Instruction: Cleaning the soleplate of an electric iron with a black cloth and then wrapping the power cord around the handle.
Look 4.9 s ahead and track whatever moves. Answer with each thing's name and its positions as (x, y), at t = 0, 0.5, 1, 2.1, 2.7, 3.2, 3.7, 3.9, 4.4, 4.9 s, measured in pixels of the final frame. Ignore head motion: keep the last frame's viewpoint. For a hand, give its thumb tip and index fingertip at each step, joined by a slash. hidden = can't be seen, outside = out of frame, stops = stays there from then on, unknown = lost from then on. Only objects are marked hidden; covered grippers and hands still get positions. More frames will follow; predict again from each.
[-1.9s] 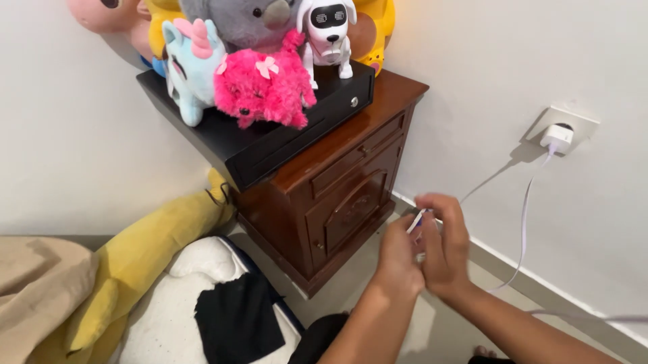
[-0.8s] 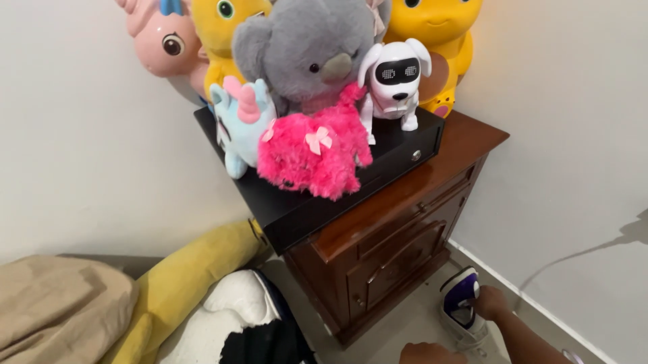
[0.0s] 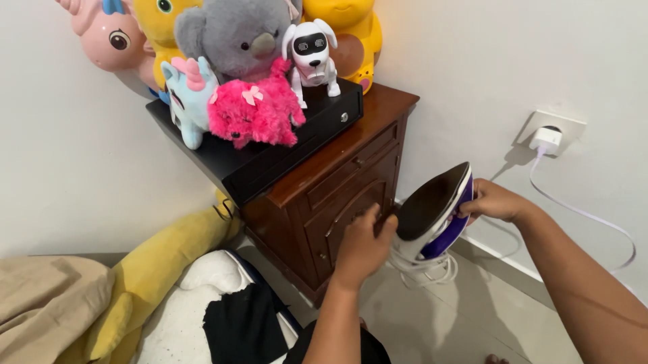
purple and white electric iron: (435, 215) (439, 250) (440, 236) (421, 251) (396, 247) (391, 240) (403, 255) (401, 249) (398, 287) (372, 293)
black cloth: (243, 326) (243, 326) (243, 326) hidden (457, 123) (390, 258) (405, 237) (408, 228) (416, 241) (375, 281)
left hand: (400, 221)/(381, 209) (416, 229)/(438, 233) (415, 224)/(444, 232) (392, 224)/(418, 228) (368, 224)/(392, 224) (360, 230)/(385, 223) (365, 213)/(387, 218) (383, 207)/(389, 204) (380, 212)/(403, 205) (359, 220)/(380, 223)
right hand: (460, 211)/(450, 208) (458, 223)/(432, 211) (323, 257)/(315, 244) (303, 321)/(315, 296) (482, 120)/(470, 108) (398, 232)/(410, 177) (420, 205)/(422, 194) (426, 198)/(426, 194) (430, 211)/(429, 170) (365, 293)/(346, 234)

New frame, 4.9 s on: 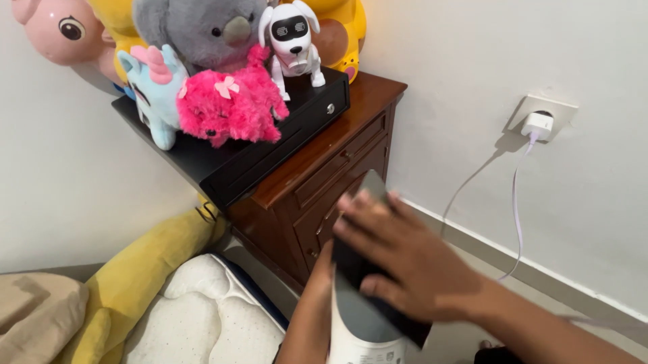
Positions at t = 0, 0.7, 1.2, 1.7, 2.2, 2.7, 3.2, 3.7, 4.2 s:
purple and white electric iron: (367, 288) (408, 255) (378, 273) (386, 300) (386, 257) (384, 241) (384, 293) (373, 249) (370, 272)
black cloth: (370, 275) (371, 303) (379, 277) (395, 261) (361, 308) (353, 302) (387, 247) (354, 292) (349, 283)
left hand: (351, 215)/(373, 217) (372, 222)/(404, 238) (355, 233)/(380, 235) (375, 216)/(403, 214) (357, 263)/(362, 234) (346, 222)/(381, 212) (365, 225)/(392, 225) (346, 216)/(374, 209) (349, 232)/(379, 221)
right hand: (360, 291)/(338, 230) (366, 353)/(329, 310) (368, 305)/(345, 251) (373, 277)/(355, 223) (348, 341)/(317, 311) (347, 323)/(324, 272) (369, 242)/(368, 183) (338, 323)/(312, 271) (345, 306)/(324, 251)

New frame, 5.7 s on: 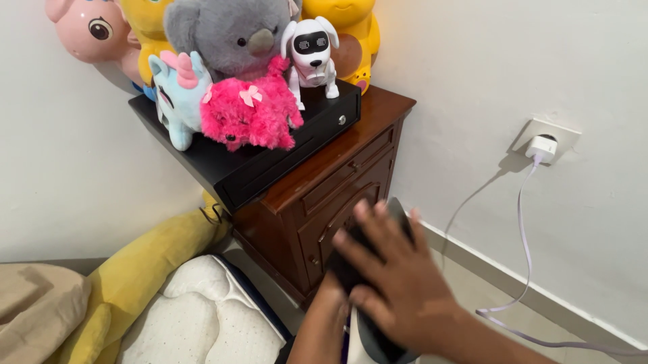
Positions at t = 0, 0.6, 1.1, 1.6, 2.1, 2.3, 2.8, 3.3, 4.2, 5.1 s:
purple and white electric iron: (380, 288) (396, 320) (377, 261) (389, 295) (404, 274) (389, 289) (363, 309) (375, 267) (355, 278) (378, 288)
black cloth: (362, 273) (391, 253) (365, 320) (404, 248) (374, 320) (377, 290) (382, 247) (360, 310) (379, 268) (403, 231)
left hand: (357, 232)/(383, 233) (368, 235)/(383, 239) (340, 246)/(370, 236) (356, 237)/(380, 259) (364, 262)/(367, 235) (358, 236)/(371, 232) (352, 225)/(360, 266) (346, 224)/(357, 262) (332, 218)/(341, 263) (352, 229)/(355, 276)
right hand: (356, 288)/(346, 233) (373, 255)/(364, 207) (332, 345)/(309, 316) (399, 240)/(389, 190) (341, 360)/(313, 330) (360, 323)/(336, 277) (389, 257)/(392, 206) (347, 354)/(326, 311) (389, 269)/(402, 225) (410, 225)/(401, 186)

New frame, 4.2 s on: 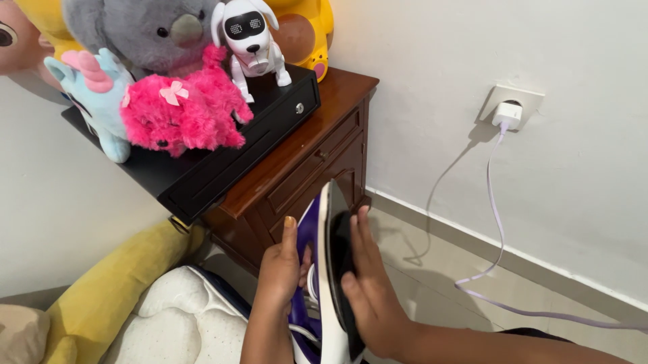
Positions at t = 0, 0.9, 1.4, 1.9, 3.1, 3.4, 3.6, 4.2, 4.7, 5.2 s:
purple and white electric iron: (326, 278) (351, 286) (327, 270) (338, 255) (322, 277) (313, 269) (312, 269) (360, 267) (335, 251) (307, 240)
black cloth: (342, 268) (362, 225) (343, 251) (325, 319) (351, 259) (344, 294) (346, 301) (373, 217) (353, 224) (339, 255)
left hand: (293, 218)/(310, 264) (317, 226)/(325, 277) (290, 220)/(304, 263) (295, 221)/(333, 238) (262, 221)/(310, 256) (246, 224)/(301, 242) (252, 226)/(297, 251) (350, 231)/(337, 263) (332, 229)/(329, 255) (274, 225)/(295, 245)
right hand: (352, 268)/(363, 217) (367, 218)/(356, 176) (352, 249)/(352, 197) outside/(298, 317) (347, 267)/(344, 204) (344, 310)/(325, 244) (338, 322)/(324, 248) (373, 206)/(383, 159) (349, 248)/(357, 205) (343, 281)/(326, 255)

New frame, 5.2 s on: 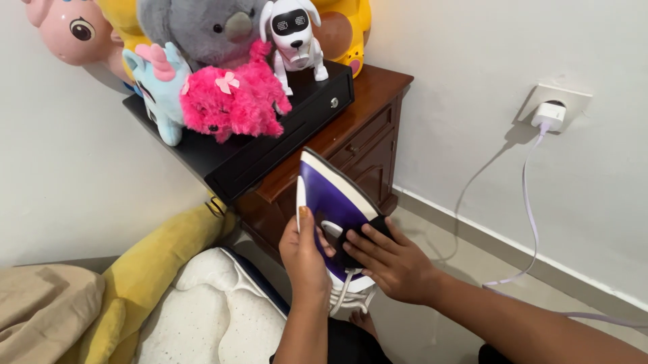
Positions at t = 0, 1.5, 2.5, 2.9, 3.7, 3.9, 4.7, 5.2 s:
purple and white electric iron: (334, 224) (384, 252) (374, 240) (368, 232) (365, 236) (380, 254) (388, 272) (357, 264)
black cloth: (362, 243) (397, 186) (386, 189) (390, 206) (401, 217) (407, 216) (419, 246) (391, 235)
left hand: (306, 208)/(323, 228) (351, 225)/(364, 258) (337, 219)/(360, 235) (326, 215)/(351, 235) (308, 218)/(337, 243) (323, 220)/(347, 251) (335, 219)/(366, 252) (291, 216)/(339, 214)
right hand: (365, 268)/(351, 241) (393, 209)/(391, 170) (400, 217)/(391, 200) (392, 227)/(399, 201) (419, 243)/(379, 228) (422, 220)/(374, 224) (419, 188)/(393, 212) (378, 239)/(358, 239)

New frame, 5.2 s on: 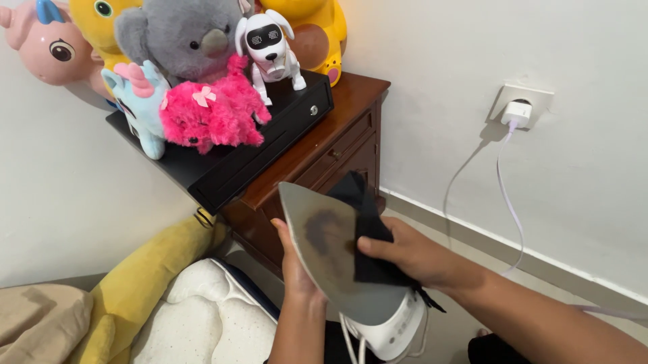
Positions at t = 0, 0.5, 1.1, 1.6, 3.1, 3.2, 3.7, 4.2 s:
purple and white electric iron: (344, 265) (352, 256) (378, 210) (349, 213) (351, 218) (350, 218) (389, 257) (366, 233)
black cloth: (375, 235) (382, 235) (413, 204) (398, 205) (352, 279) (352, 281) (408, 207) (343, 242)
left hand: (278, 222)/(325, 217) (281, 230)/(324, 214) (319, 215)/(351, 211) (344, 218)/(343, 209) (307, 218)/(342, 215) (307, 221)/(344, 217) (344, 232)/(371, 233) (324, 229)/(349, 222)
right hand: (361, 239)/(344, 240) (358, 235)/(346, 244) (399, 186)/(384, 204) (396, 189)/(386, 217) (357, 314)/(332, 285) (360, 317)/(331, 292) (404, 207)/(399, 165) (375, 267)/(349, 219)

